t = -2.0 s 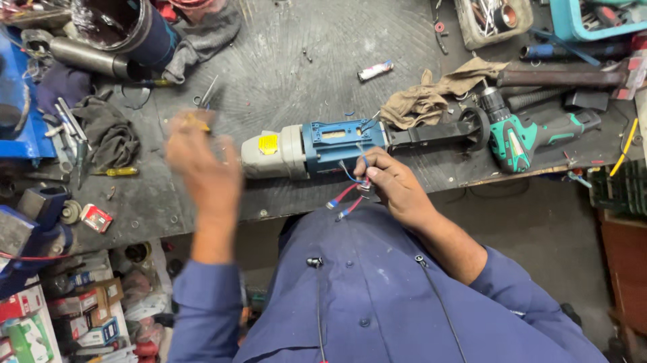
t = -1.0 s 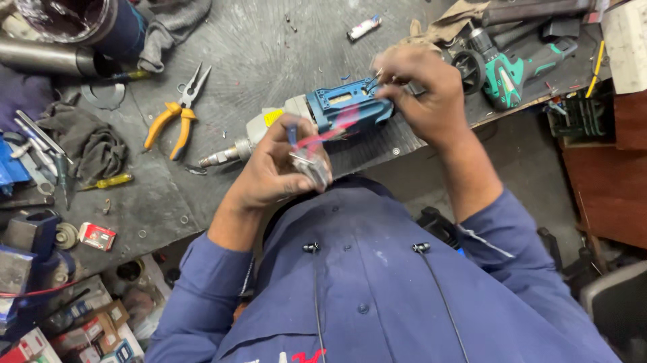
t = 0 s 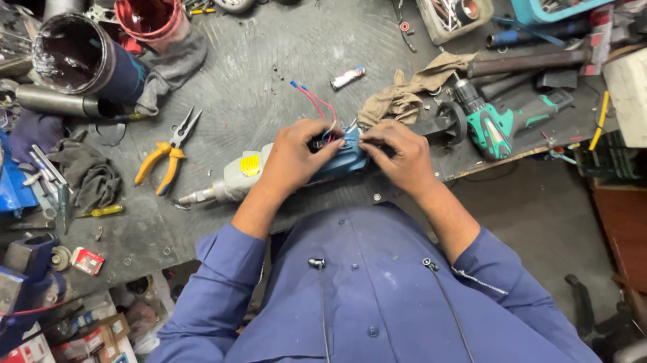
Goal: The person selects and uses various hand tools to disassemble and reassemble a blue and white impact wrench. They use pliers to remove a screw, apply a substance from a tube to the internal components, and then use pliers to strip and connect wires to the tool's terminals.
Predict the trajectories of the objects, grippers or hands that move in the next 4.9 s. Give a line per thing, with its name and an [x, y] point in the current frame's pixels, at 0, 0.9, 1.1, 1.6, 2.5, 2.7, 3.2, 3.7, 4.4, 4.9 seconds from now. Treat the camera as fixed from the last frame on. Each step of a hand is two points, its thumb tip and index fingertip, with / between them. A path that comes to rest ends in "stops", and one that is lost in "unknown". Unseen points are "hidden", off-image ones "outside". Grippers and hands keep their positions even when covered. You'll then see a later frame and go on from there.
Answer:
switch with red and blue wires: [323, 139] [343, 137] [346, 141] [358, 193] [355, 210] stops
blue and white impact wrench: [334, 161] [339, 157] [341, 160] [322, 171] [330, 174] stops
left hand: [341, 145]/[339, 133] [351, 150]/[343, 137] [350, 152]/[343, 139] [353, 212]/[360, 195] [351, 217]/[359, 205] stops
right hand: [364, 146]/[366, 136] [366, 146]/[365, 135] [365, 149]/[364, 139] [369, 198]/[371, 193] [373, 213]/[372, 205] [368, 209]/[371, 205] [385, 208]/[368, 207] [367, 212]/[370, 208] [371, 216]/[376, 207] [369, 207]/[365, 206]

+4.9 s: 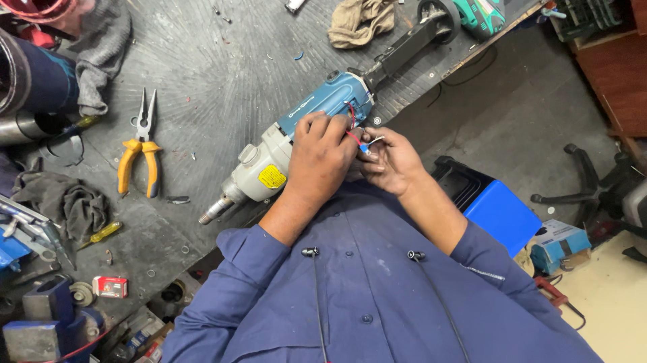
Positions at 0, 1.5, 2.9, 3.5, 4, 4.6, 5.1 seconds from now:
switch with red and blue wires: [356, 139] [358, 135] [358, 134] [348, 135] [340, 138] [343, 141] [368, 148]
left hand: [354, 146]/[355, 134] [354, 141]/[354, 135] [354, 142]/[355, 134] [338, 159]/[355, 139] [330, 156]/[334, 129] [339, 155]/[336, 146] [349, 187]/[340, 174]
right hand: [367, 133]/[363, 134] [369, 135]/[374, 132] [368, 139]/[363, 137] [370, 143]/[374, 129] [368, 136]/[373, 131] [379, 119]/[361, 130] [369, 128]/[359, 136]

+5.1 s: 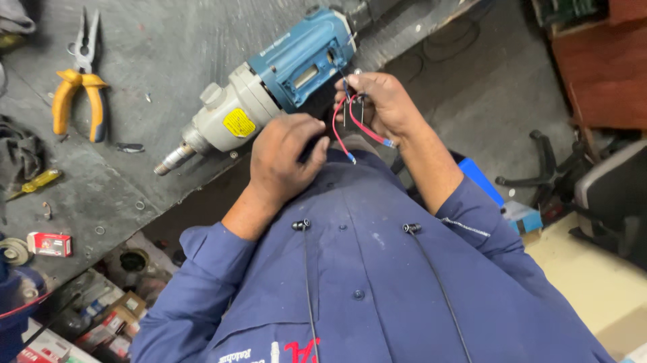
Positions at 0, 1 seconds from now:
switch with red and blue wires: [351, 103] [353, 88]
left hand: [329, 140]/[320, 124] [340, 79]/[334, 73]
right hand: [354, 79]/[342, 89] [355, 109]/[349, 73]

